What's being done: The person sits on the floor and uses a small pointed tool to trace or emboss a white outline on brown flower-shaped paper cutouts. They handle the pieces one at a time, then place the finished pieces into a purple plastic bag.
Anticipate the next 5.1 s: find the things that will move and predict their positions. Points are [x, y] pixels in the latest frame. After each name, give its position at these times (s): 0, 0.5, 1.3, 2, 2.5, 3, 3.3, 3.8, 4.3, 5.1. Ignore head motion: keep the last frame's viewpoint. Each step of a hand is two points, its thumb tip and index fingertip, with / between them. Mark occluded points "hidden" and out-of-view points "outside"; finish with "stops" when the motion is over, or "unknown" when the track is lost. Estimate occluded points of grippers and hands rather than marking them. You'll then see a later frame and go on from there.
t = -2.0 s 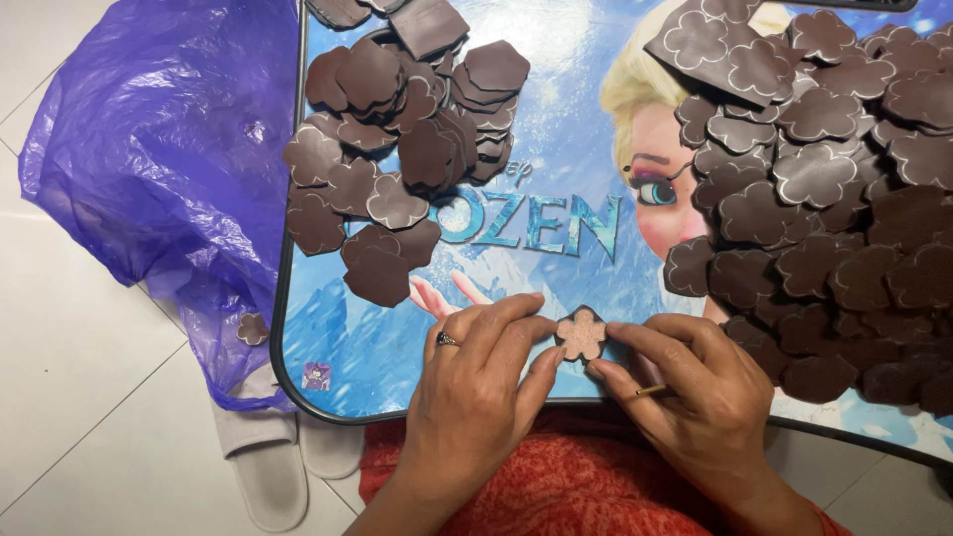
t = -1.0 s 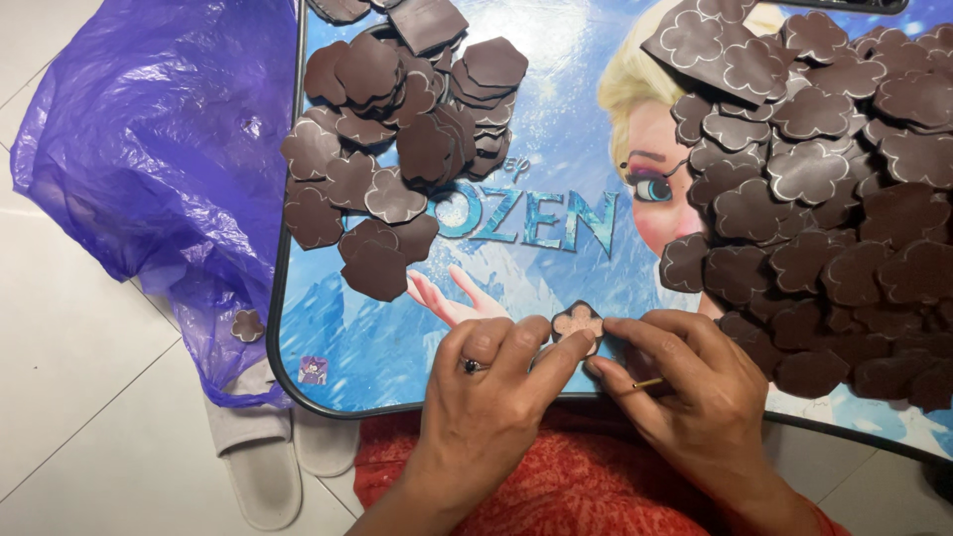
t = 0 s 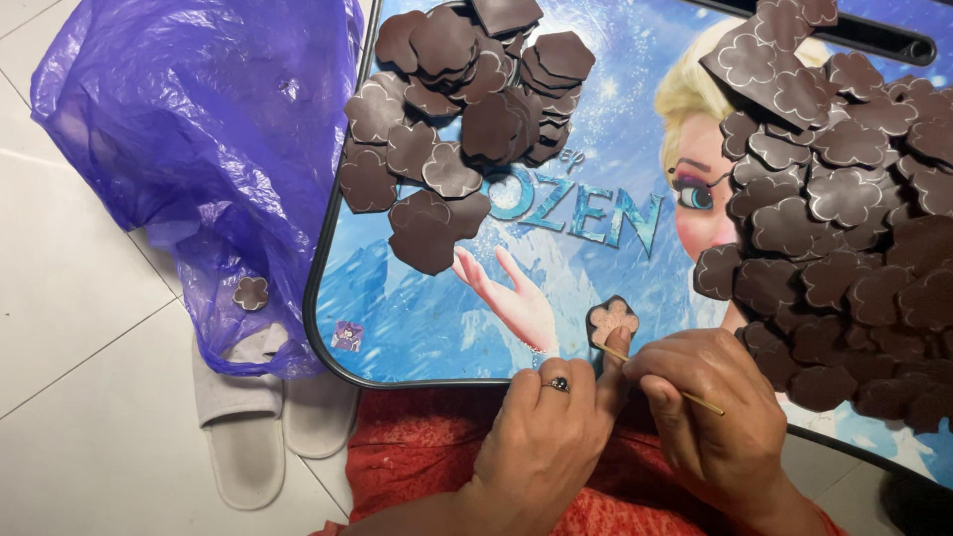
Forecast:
tan flower-shaped template: [614, 322] [611, 317] [617, 313] [618, 311] [618, 310] [618, 307] [619, 307] [626, 293] [632, 293] [642, 292]
thin gold pointed tracing tool: [661, 380] [658, 376] [664, 376] [663, 353] [663, 348] [662, 344] [671, 353] [684, 313] [693, 304] [711, 302]
brown cutout piece: [610, 322] [608, 317] [614, 313] [615, 311] [615, 310] [615, 307] [616, 307] [626, 290] [631, 290] [641, 288]
left hand: [586, 398]/[586, 355] [588, 387]/[591, 342] [592, 381]/[584, 366] [596, 388]/[590, 342] [598, 387]/[593, 336] [599, 377]/[594, 341] [593, 388]/[584, 361] [615, 367]/[617, 302] [618, 368]/[619, 310] [627, 361]/[637, 298]
right hand: [642, 370]/[643, 364] [638, 366]/[639, 361] [643, 365]/[645, 358] [640, 337]/[644, 334] [641, 330]/[641, 330] [640, 329]/[643, 329] [651, 334]/[649, 335] [666, 296]/[660, 298] [677, 288]/[674, 291] [695, 287]/[691, 290]

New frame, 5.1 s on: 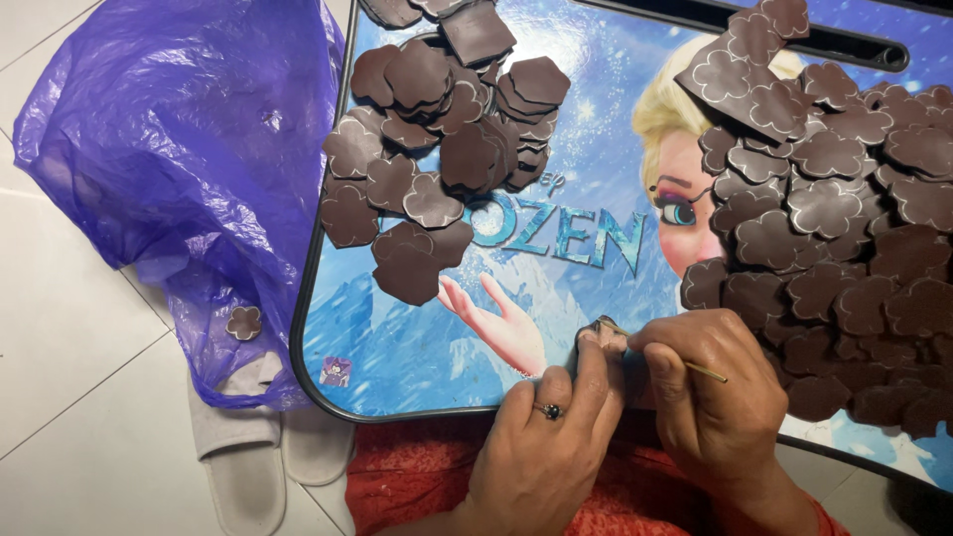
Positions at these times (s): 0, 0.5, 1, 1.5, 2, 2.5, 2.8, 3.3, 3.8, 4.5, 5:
tan flower-shaped template: [605, 337] [613, 334] [623, 336] [626, 335] [628, 333] [634, 334] stops
thin gold pointed tracing tool: [666, 353] [689, 365] [716, 371] [713, 378] [724, 363] [709, 380] [705, 396] [692, 393] [685, 389] [683, 394] [702, 375]
brown cutout piece: [603, 332] [611, 331] [621, 333] [624, 332] [626, 330] [632, 331] stops
left hand: [593, 406]/[599, 343] [599, 405]/[619, 335] [603, 406]/[627, 337] [602, 405]/[633, 338] [602, 400]/[636, 336] [599, 388]/[639, 327] [603, 380]/[644, 332] [608, 367]/[636, 341] stops
right hand: [650, 338]/[648, 339] [669, 346]/[667, 353] [701, 354]/[695, 359] [694, 362]/[689, 367] [710, 344]/[706, 353] [688, 364]/[685, 367] [682, 381]/[680, 382] [669, 382]/[668, 381] [660, 375]/[659, 374] [660, 381]/[659, 380] [682, 362]/[681, 367]

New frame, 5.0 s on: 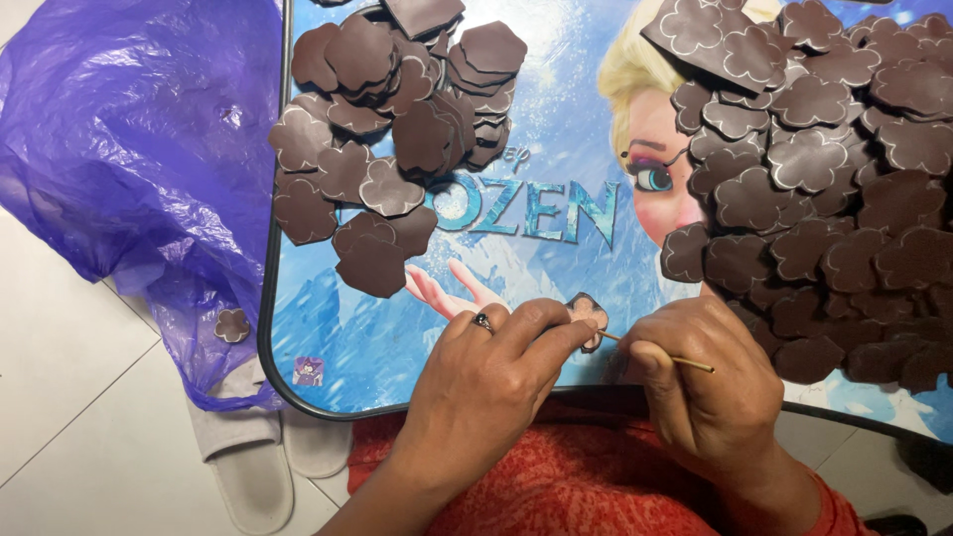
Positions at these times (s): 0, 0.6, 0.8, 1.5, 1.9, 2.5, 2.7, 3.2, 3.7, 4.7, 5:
tan flower-shaped template: [590, 316] [591, 312] [594, 312] [572, 315] [579, 316] [616, 325] [647, 344] [687, 328] [742, 296] [578, 284] [539, 247]
thin gold pointed tracing tool: [655, 351] [665, 334] [684, 333] [698, 340] [670, 349] [875, 407] outside hidden hidden [628, 343] [579, 313]
brown cutout piece: [588, 317] [591, 315] [592, 315] [620, 326] [628, 336] [825, 381] outside outside hidden hidden hidden
left hand: [566, 351]/[589, 326] [561, 351]/[589, 317] [567, 355]/[594, 320] [593, 322]/[576, 304] [598, 321]/[581, 301] [618, 332]/[616, 292] [633, 335]/[651, 300] [672, 314]/[681, 281] [735, 291]/[736, 256] [532, 313]/[513, 259] [275, 194]/[252, 157]
right hand: [633, 339]/[635, 344] [643, 319]/[644, 325] [673, 320]/[668, 326] [692, 335]/[684, 303] [648, 338]/[664, 322] [850, 390]/[875, 385] outside outside [935, 316]/outside [613, 303]/[597, 255] [582, 275]/[556, 232]

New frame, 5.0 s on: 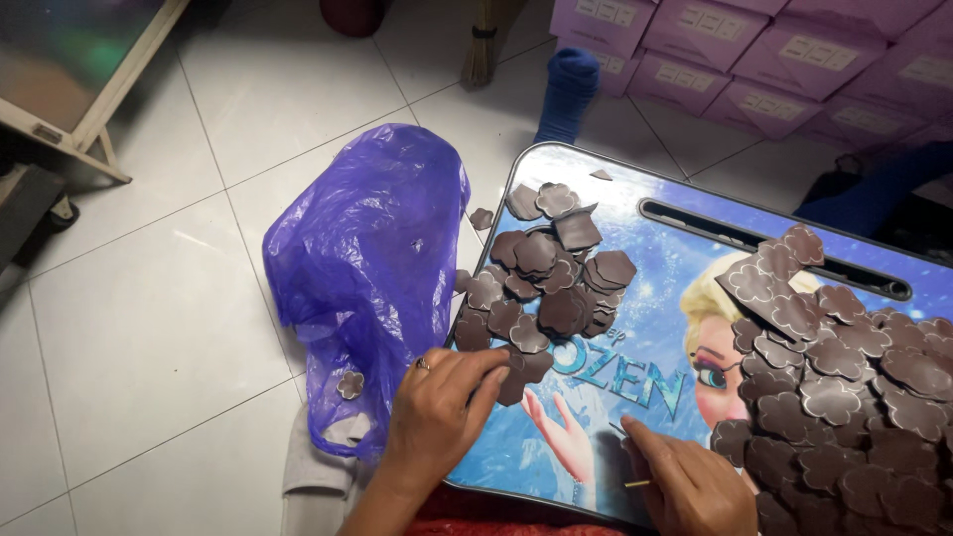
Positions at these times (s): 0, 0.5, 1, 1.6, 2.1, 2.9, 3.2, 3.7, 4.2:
tan flower-shaped template: [618, 430] [619, 454] [656, 461] [750, 479] [709, 466] [658, 455] [661, 457] [672, 454] [673, 453]
thin gold pointed tracing tool: [637, 484] [641, 515] [690, 535] outside [777, 516] [708, 484] [697, 485] [748, 494] [724, 497]
brown cutout piece: [614, 268] [618, 259] [624, 248] [690, 456] [678, 460] [656, 450] [662, 451] [672, 450] [675, 450]
left hand: [503, 375]/[500, 358] [642, 273]/[633, 250] [653, 243]/[650, 230] [703, 445]/[741, 384] [667, 491]/[658, 431] [647, 476]/[638, 440] [644, 473]/[643, 438] [649, 469]/[647, 438] [656, 470]/[657, 435]
right hand: [643, 458]/[631, 426] [643, 491]/[631, 437] [691, 506]/[676, 449] [769, 515]/[773, 479] [730, 486]/[732, 461] [678, 465]/[680, 444] [685, 489]/[671, 443] [714, 471]/[713, 431] [696, 474]/[696, 446]

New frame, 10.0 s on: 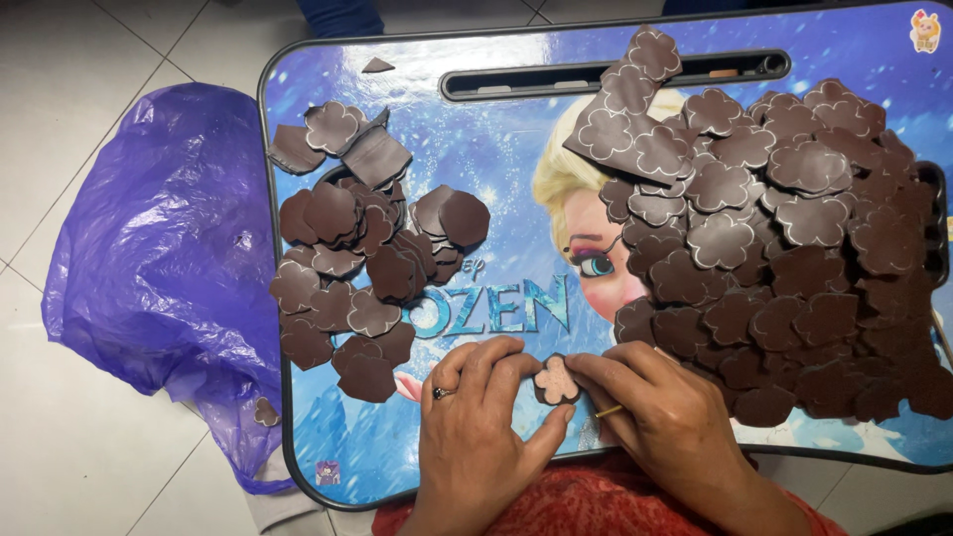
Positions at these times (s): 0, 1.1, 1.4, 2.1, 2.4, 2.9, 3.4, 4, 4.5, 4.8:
tan flower-shaped template: [555, 381] [554, 403] [615, 383] [549, 386] [544, 385] [542, 384] [549, 380] stops
thin gold pointed tracing tool: [609, 411] [600, 433] [708, 422] [598, 384] [586, 392] [581, 395] [633, 386] [622, 423] stops
left hand: [564, 409]/[531, 365] [529, 436]/[528, 357] [539, 415]/[562, 352] [546, 411]/[527, 365] [540, 411]/[528, 362] [522, 406]/[513, 362] [542, 391]/[513, 349] [549, 395]/[528, 374] [549, 401]/[535, 373] [542, 404]/[526, 376]
right hand: [585, 393]/[574, 355] [575, 422]/[569, 391] [647, 396]/[649, 367] [573, 382]/[564, 356] [562, 380]/[556, 359] [556, 384]/[550, 358] [592, 366]/[586, 339] [582, 405]/[587, 369] stops

